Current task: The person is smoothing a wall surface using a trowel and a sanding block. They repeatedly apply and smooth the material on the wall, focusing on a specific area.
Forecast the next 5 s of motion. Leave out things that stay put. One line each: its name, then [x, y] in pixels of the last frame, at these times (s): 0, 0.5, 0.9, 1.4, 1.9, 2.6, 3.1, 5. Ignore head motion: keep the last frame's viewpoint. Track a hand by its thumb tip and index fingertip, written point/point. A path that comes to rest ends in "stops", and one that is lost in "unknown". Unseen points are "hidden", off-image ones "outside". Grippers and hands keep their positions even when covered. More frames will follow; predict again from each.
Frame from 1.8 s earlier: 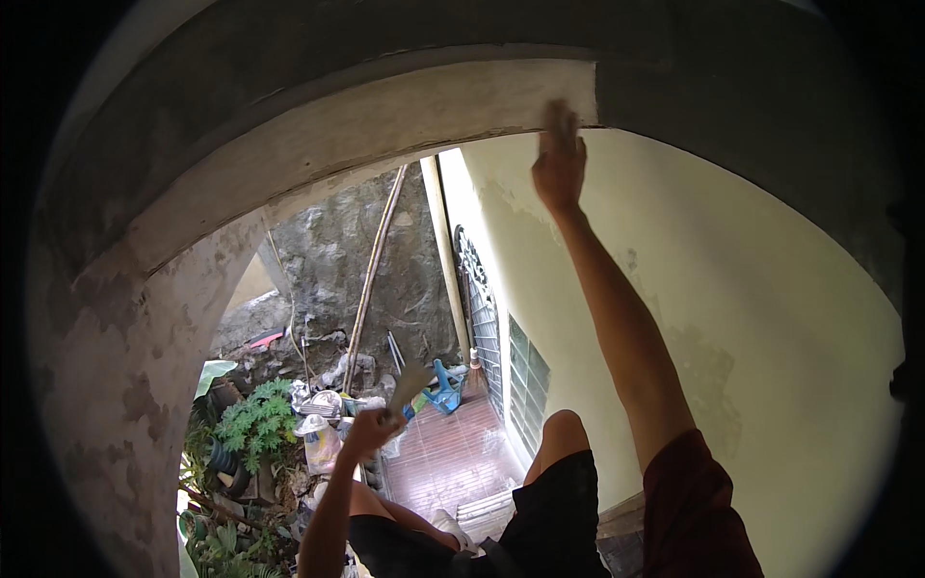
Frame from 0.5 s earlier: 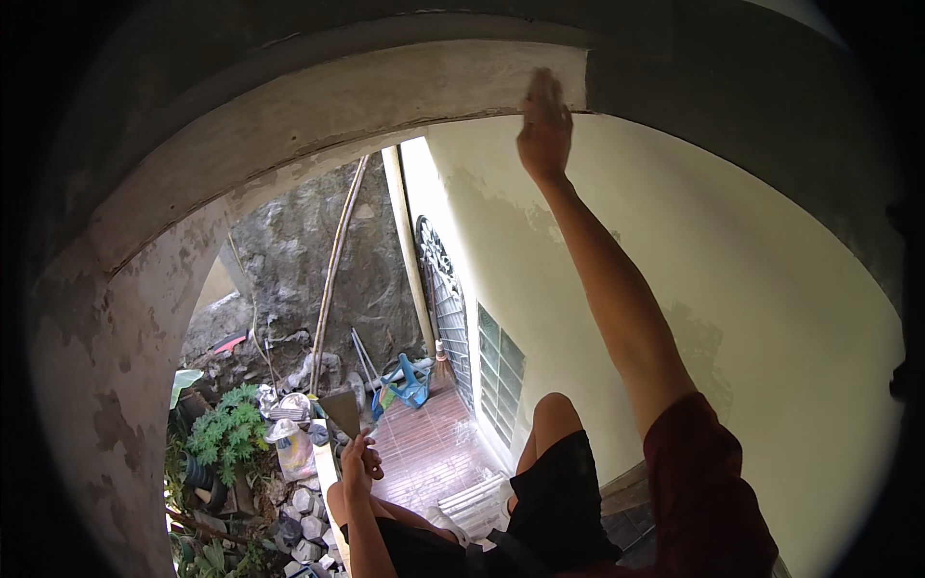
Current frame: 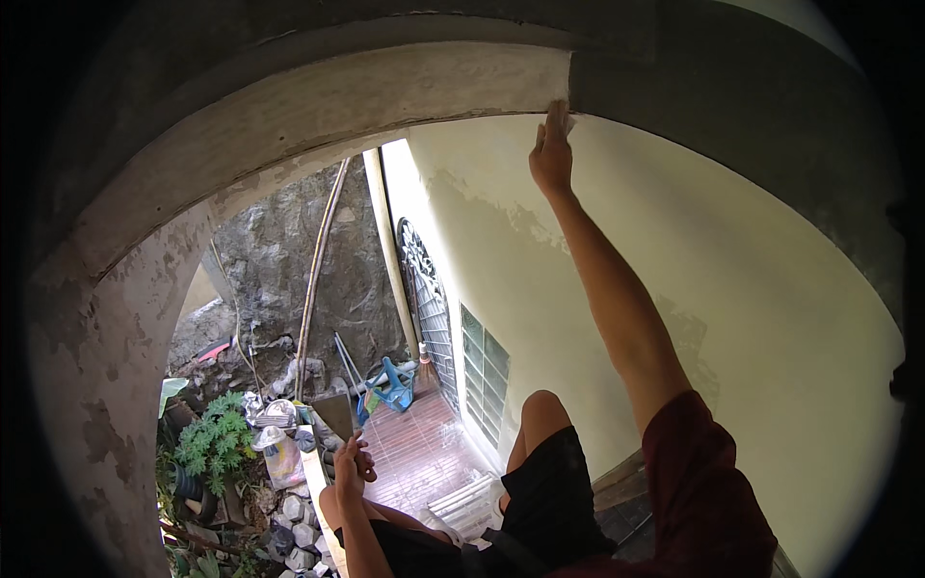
metal putty knife with wooden handle: [338, 420] [340, 422] [351, 419] [369, 415] [367, 423] [368, 418] [369, 418] [410, 458]
small brown sanding block: [564, 120] [551, 115] [537, 81] hidden hidden hidden hidden [398, 443]
left hand: [351, 438]/[360, 433] [352, 438]/[361, 433] [362, 437]/[371, 433] [380, 432]/[391, 436] [378, 439]/[388, 445] [382, 433]/[392, 445] [383, 431]/[395, 440] [416, 460]/[409, 450]
right hand: [545, 122]/[561, 95] [564, 106]/[573, 93] [517, 73]/[536, 58] [270, 125]/[287, 78] [341, 134]/[299, 116] [333, 141]/[315, 98] [124, 249]/[101, 220] [403, 466]/[394, 465]

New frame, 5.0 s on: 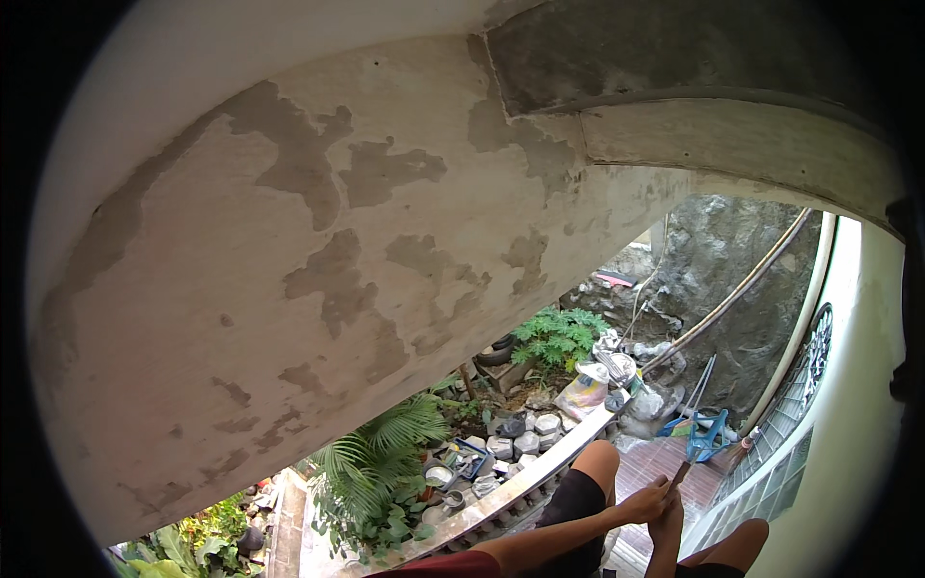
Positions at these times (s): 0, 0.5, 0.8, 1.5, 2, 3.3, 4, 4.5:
metal putty knife with wooden handle: [671, 491] [680, 470] [704, 484] [831, 453] hidden [712, 15] [724, 40] [747, 135]
small brown sanding block: [679, 474] [670, 476] [672, 459] [678, 472] [680, 499] [676, 504] stops
left hand: [672, 497]/[677, 486] [675, 487]/[674, 482] [671, 471]/[671, 465] [675, 485]/[679, 477] [677, 508]/[681, 504] [671, 513]/[675, 510] stops
right hand: [661, 490]/[657, 483] [678, 489]/[672, 483] [704, 495]/[689, 501] [811, 496]/[807, 484] unknown

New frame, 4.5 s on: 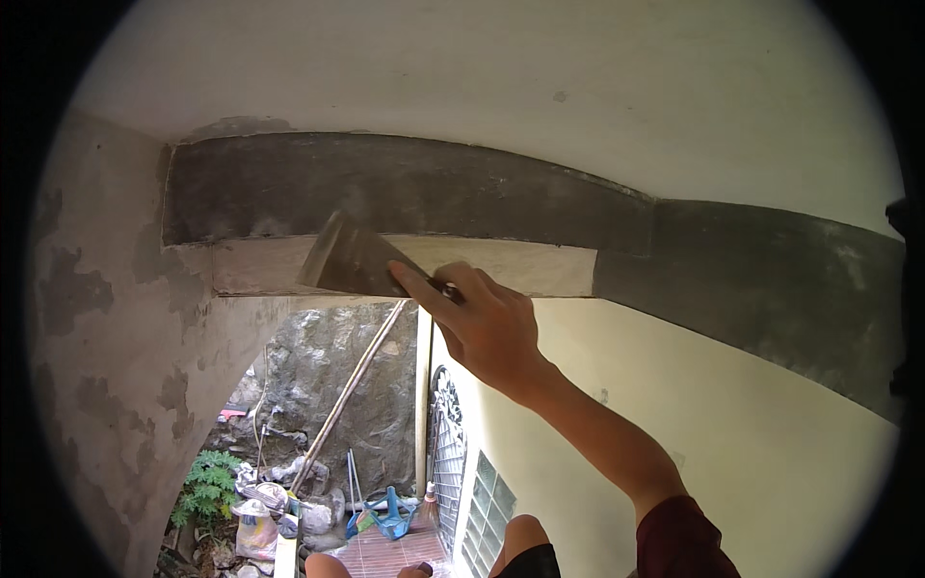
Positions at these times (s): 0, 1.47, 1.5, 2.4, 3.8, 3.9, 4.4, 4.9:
metal putty knife with wooden handle: [370, 266] [592, 131] [591, 131] [597, 134] [610, 123] [606, 126] [617, 141] [618, 141]
small brown sanding block: [423, 569] [399, 551] [397, 551] [333, 452] [171, 393] [173, 392] [152, 410] hidden
left hand: [423, 576]/[427, 569] [402, 557]/[402, 549] [400, 556]/[399, 548] [335, 471]/[334, 445] [170, 414]/[165, 365] [172, 415]/[166, 367] [151, 451]/[155, 395] unknown
right hand: [439, 304]/[400, 269] [641, 180]/[645, 171] [639, 180]/[642, 171] [637, 175]/[646, 167] [651, 169]/[653, 150] [650, 178]/[651, 158] [638, 183]/[640, 163] [639, 180]/[641, 160]

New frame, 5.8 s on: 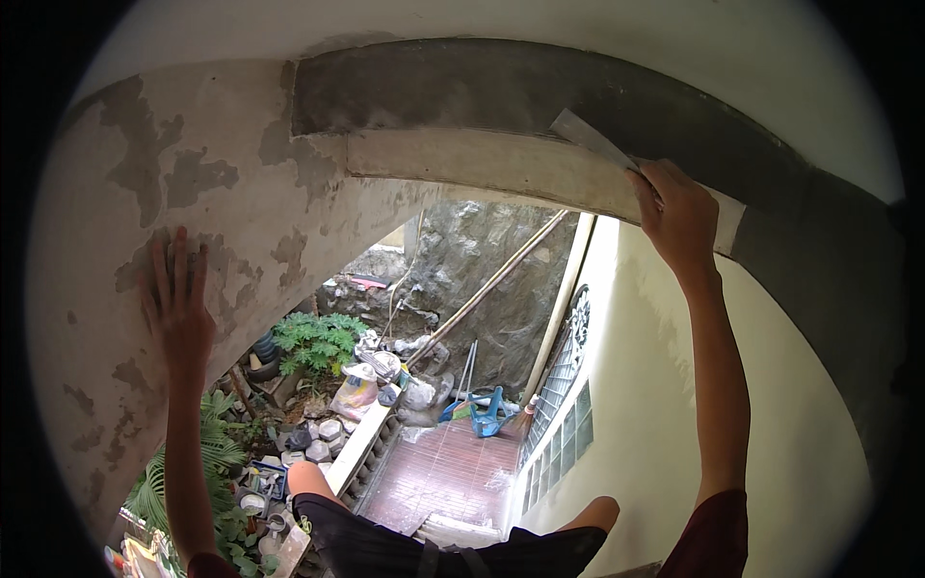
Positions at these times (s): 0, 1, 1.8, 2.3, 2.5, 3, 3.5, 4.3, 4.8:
metal putty knife with wooden handle: [596, 142] [681, 146] [722, 48] [695, 58] [693, 116] [636, 185] [669, 201] [604, 266] [650, 313]
small brown sanding block: hidden hidden [324, 153] [619, 158] [683, 186] [711, 185] [745, 216] [663, 263] [704, 345]
left hand: [184, 297]/[199, 245] [229, 306]/[242, 271] [311, 184]/[327, 153] [635, 210]/[646, 197] [748, 162]/[732, 178] [694, 208]/[714, 209] [725, 204]/[753, 231] [661, 290]/[671, 289] [690, 382]/[709, 382]
right hand: [634, 172]/[636, 166] [702, 188]/[706, 183] [777, 112]/[775, 94] [765, 139]/[757, 114] [744, 231]/[740, 176] [696, 389]/[722, 325] [687, 391]/[717, 369] [594, 397]/[636, 388] [616, 438]/[661, 436]

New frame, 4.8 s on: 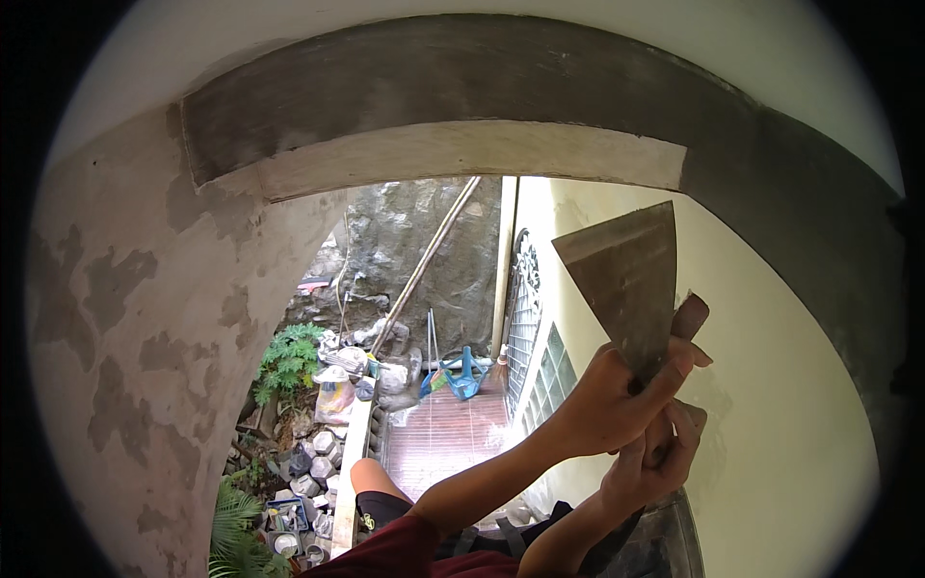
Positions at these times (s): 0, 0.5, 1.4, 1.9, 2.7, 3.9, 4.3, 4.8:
metal putty knife with wooden handle: [630, 293] [651, 265] [654, 74] [659, 26] [665, 37] outside outside outside
small brown sanding block: [689, 318] [717, 293] [792, 142] [785, 102] [790, 108] [864, 114] hidden hidden
left hand: [684, 358]/[699, 349] [709, 325]/[717, 299] [820, 164]/[785, 220] [808, 107]/[784, 177] [806, 100]/[790, 184] unknown
right hand: [625, 418]/[663, 402] [648, 408]/[682, 386] [775, 270]/[814, 221] [793, 221]/[816, 175] [798, 219]/[813, 163] [877, 213]/[862, 127] unknown

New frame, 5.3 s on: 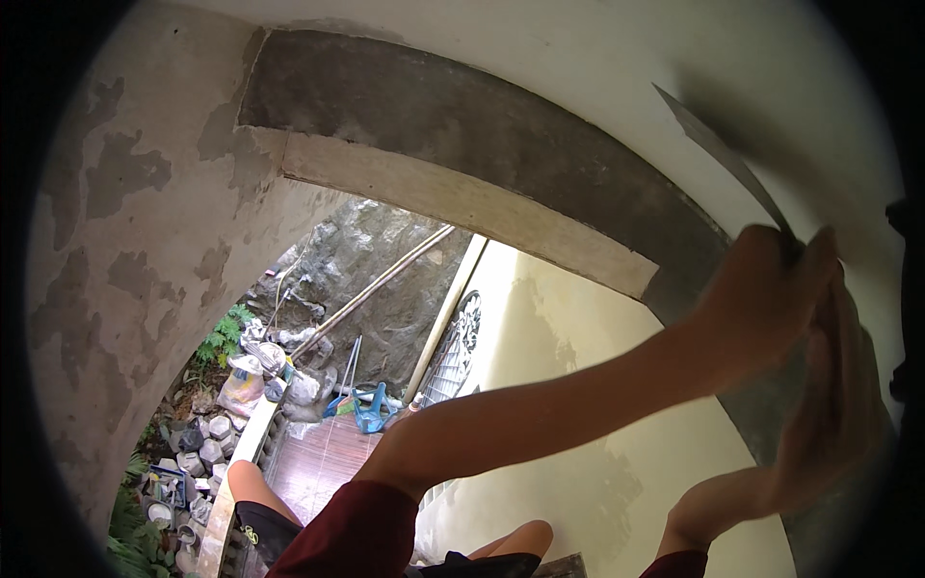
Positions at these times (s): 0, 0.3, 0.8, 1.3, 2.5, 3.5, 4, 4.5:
metal putty knife with wooden handle: [734, 163] [729, 162] [737, 170] [745, 171] [724, 172] [728, 170] [728, 171] [734, 183]
left hand: [827, 236]/[819, 314] [819, 260]/[804, 322] [814, 260]/[792, 322] [821, 267]/[797, 324] [808, 264]/[791, 325] [810, 254]/[794, 323] [810, 259]/[796, 322] [810, 278]/[795, 333]
right hand: [798, 365]/[837, 278] [820, 351]/[829, 290] [818, 341]/[825, 291] [828, 355]/[830, 297] [814, 335]/[822, 283] [821, 340]/[829, 282] [814, 351]/[826, 295] [801, 371]/[815, 310]

